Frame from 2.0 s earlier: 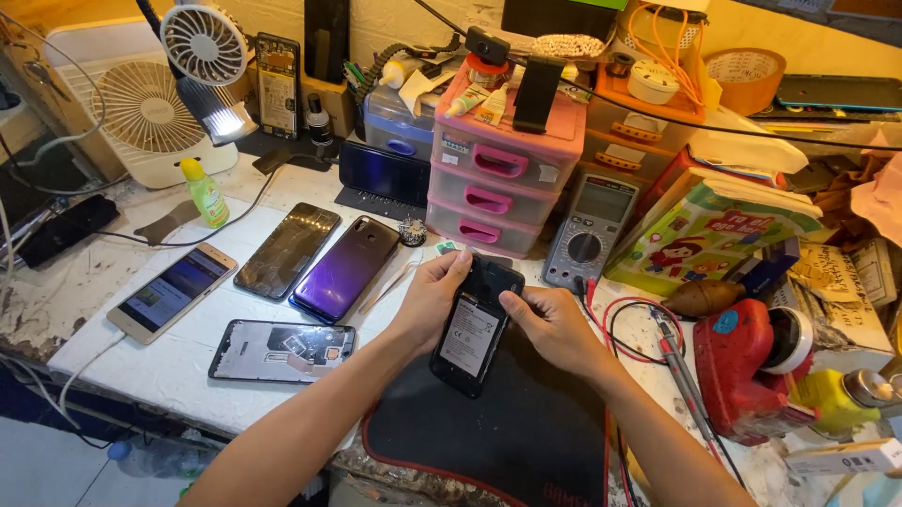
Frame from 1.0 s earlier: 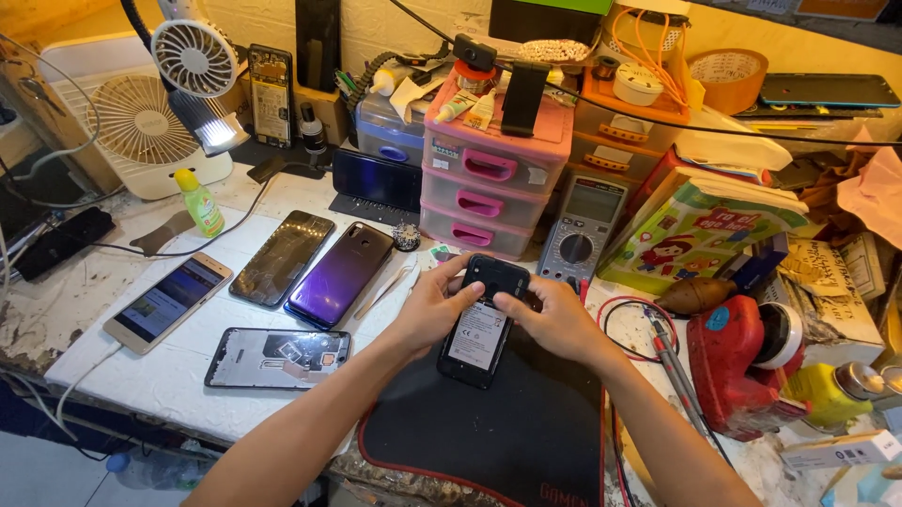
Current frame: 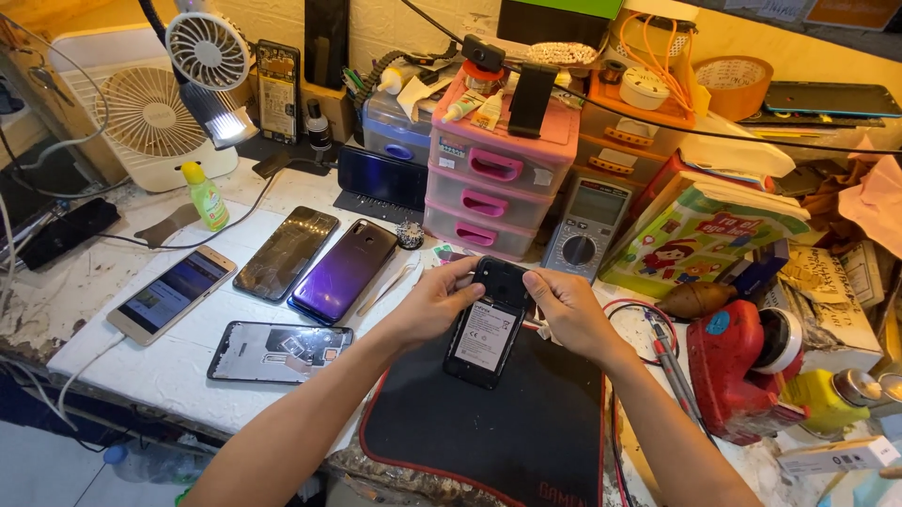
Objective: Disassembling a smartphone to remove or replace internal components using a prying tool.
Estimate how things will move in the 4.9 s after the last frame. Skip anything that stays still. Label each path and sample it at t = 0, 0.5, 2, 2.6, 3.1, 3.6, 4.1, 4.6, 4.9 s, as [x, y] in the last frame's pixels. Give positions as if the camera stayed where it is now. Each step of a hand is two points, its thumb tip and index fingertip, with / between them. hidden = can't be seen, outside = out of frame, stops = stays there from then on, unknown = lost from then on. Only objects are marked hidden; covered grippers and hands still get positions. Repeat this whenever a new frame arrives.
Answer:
black smartphone with exposed battery: [489, 323] [488, 321] [475, 310] [485, 302] [491, 367] [520, 379] stops
silver precision screwdriver: hidden hidden hidden hidden [506, 307] [506, 307] [510, 307] [508, 309] [520, 289]
left hand: [487, 284]/[503, 267] [488, 285]/[502, 266] [483, 279]/[471, 256] [486, 278]/[476, 248] [430, 240]/[442, 233] [439, 247]/[437, 232] [432, 242]/[431, 224] [440, 251]/[444, 235] [425, 241]/[429, 224]
right hand: [530, 274]/[526, 313] [532, 271]/[524, 315] [494, 327]/[487, 294] [499, 314]/[492, 274] [515, 354]/[495, 340] [524, 410]/[515, 339] [516, 321]/[519, 308] [523, 316]/[511, 294] [526, 289]/[535, 236]

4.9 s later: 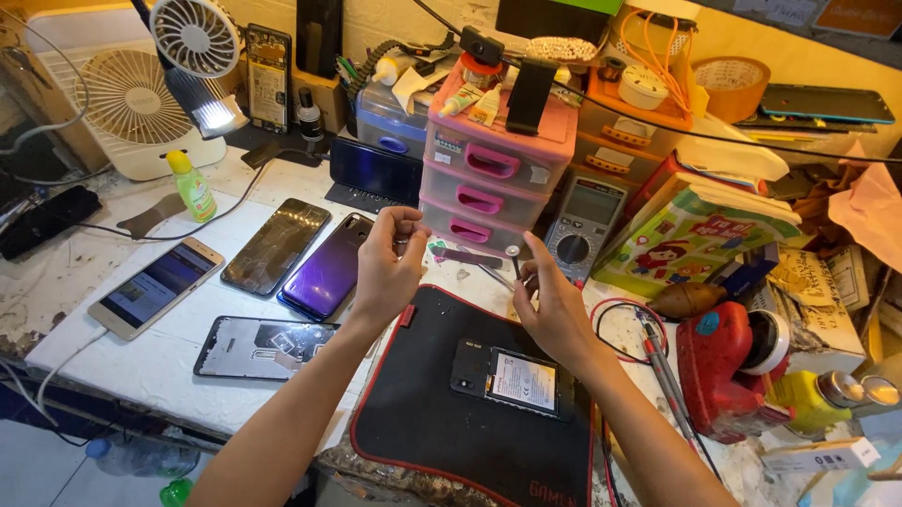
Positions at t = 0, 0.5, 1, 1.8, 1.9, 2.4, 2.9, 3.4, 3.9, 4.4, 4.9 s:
silver precision screwdriver: [514, 287] [540, 275] [547, 277] [542, 216] [559, 214] [641, 236] [649, 226] [550, 266] [498, 287] [489, 286] [482, 285]
red and black multimeter test leads: [631, 352] [631, 352] [631, 352] [631, 352] [631, 352] [598, 427] [652, 377] stops
left hand: [419, 237]/[424, 220] [476, 292]/[485, 276] [482, 287]/[490, 283] [467, 271]/[462, 278] [495, 296]/[488, 302] outside [632, 462]/[615, 458] [523, 374]/[515, 370] [443, 291]/[444, 291] [438, 288]/[446, 295] [429, 283]/[433, 288]
right hand: [520, 287]/[531, 234] [532, 275]/[562, 252] [525, 278]/[567, 257] [525, 214]/[568, 194] [538, 211]/[584, 191] [609, 237]/[654, 212] [628, 219]/[677, 196] [534, 268]/[560, 244] [485, 293]/[504, 272] [479, 297]/[494, 275] [471, 296]/[486, 274]

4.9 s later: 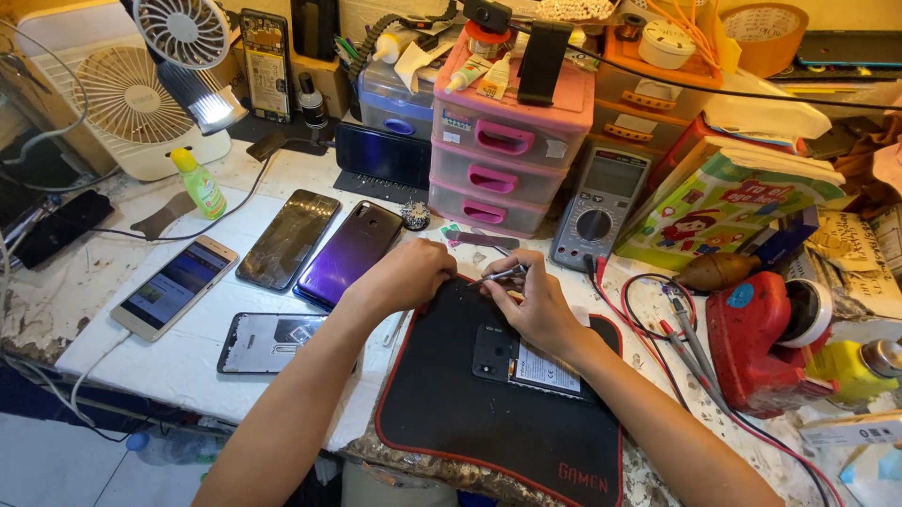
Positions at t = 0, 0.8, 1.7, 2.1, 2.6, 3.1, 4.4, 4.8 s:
silver precision screwdriver: [500, 276] [516, 269] [551, 249] [556, 260] [529, 301] stops
left hand: [444, 274]/[449, 279] [466, 283]/[466, 275] [487, 259]/[493, 254] [506, 286]/[508, 281] [490, 282]/[490, 283] stops
right hand: [489, 287]/[503, 263] [505, 279]/[527, 259] [537, 251]/[578, 229] [541, 269]/[576, 234] [518, 324]/[515, 294] [521, 319]/[515, 287] [515, 322]/[512, 290] [513, 319]/[516, 286]

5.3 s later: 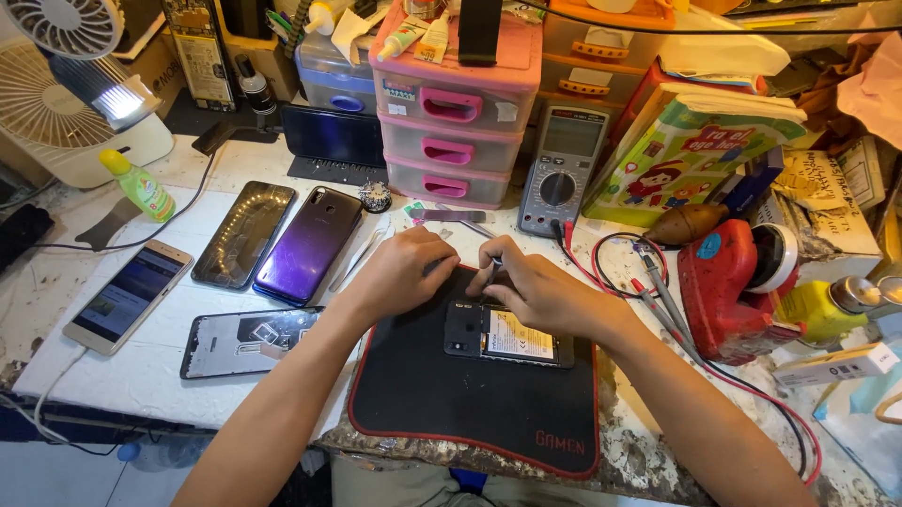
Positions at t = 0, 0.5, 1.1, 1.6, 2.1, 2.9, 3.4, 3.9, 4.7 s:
black smartphone with exposed battery: [507, 334] [507, 334] [507, 334] [507, 334] [507, 334] [507, 334] [510, 340] [516, 316] [511, 318]
silver precision screwdriver: [492, 276] [487, 277] [482, 262] [470, 264] [476, 262] [521, 231] [536, 252] [529, 268] [503, 280]
left hand: [456, 263]/[457, 262] [438, 257]/[448, 261] [409, 261]/[435, 281] [419, 261]/[432, 266] [437, 265]/[438, 266] [460, 251]/[460, 247] [480, 354]/[496, 275] [485, 347]/[499, 256] [453, 269]/[458, 227]
right hand: [480, 290]/[477, 267] [485, 292]/[479, 266] [475, 271]/[487, 253] [464, 273]/[470, 255] [469, 273]/[481, 253] [506, 238]/[540, 217] [520, 264]/[544, 235] [514, 285]/[522, 259] [492, 295]/[489, 271]

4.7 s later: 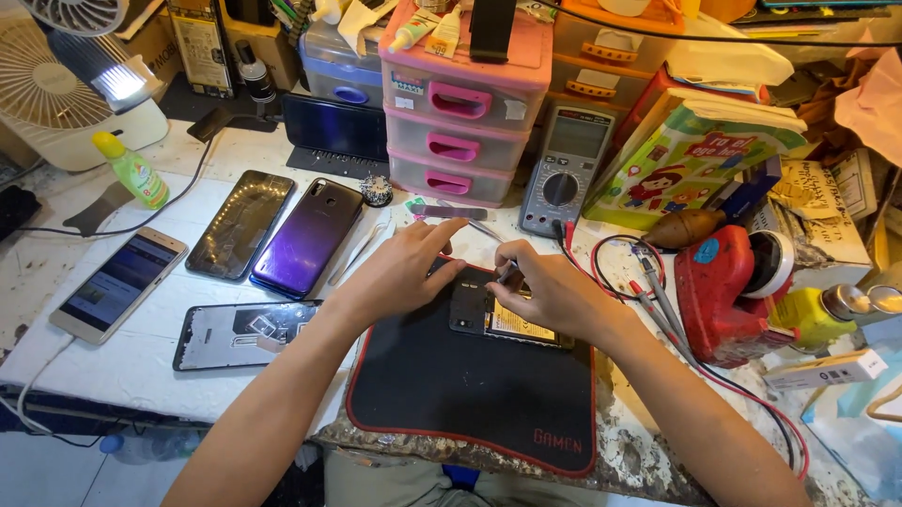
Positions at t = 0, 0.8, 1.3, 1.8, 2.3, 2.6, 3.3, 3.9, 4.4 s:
left hand: [458, 265]/[463, 223] [424, 258]/[429, 254] [427, 263]/[433, 265] [426, 271]/[426, 271] [421, 276]/[421, 274] [422, 276]/[425, 275] [443, 280]/[437, 279] [464, 287]/[451, 290] [429, 283]/[426, 283]
right hand: [494, 292]/[492, 268] [487, 293]/[483, 268] [490, 285]/[495, 259] [494, 291]/[494, 265] [495, 290]/[492, 265] [491, 289]/[489, 269] [495, 280]/[506, 255] [484, 287]/[496, 266] [476, 292]/[484, 270]

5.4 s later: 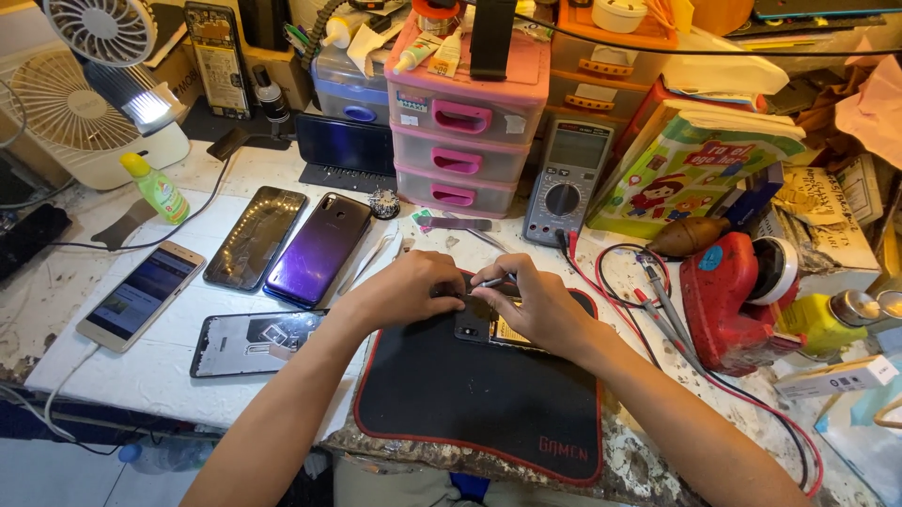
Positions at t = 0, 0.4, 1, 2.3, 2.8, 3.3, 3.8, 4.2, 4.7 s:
silver precision screwdriver: [493, 282] [493, 280] [495, 278] [532, 237] [527, 234] [524, 241] [523, 240] [530, 245] [525, 248]
left hand: [458, 304]/[458, 299] [461, 299]/[459, 298] [461, 296]/[463, 293] [483, 283]/[479, 234] [469, 255]/[466, 243] [466, 252]/[465, 251] [468, 251]/[467, 257] [477, 257]/[473, 260] [479, 259]/[479, 260]
right hand: [480, 296]/[492, 274] [482, 296]/[492, 271] [484, 292]/[496, 270] [533, 232]/[558, 218] [526, 236]/[562, 218] [521, 235]/[555, 226] [523, 235]/[556, 222] [527, 234]/[557, 229] [525, 233]/[554, 230]

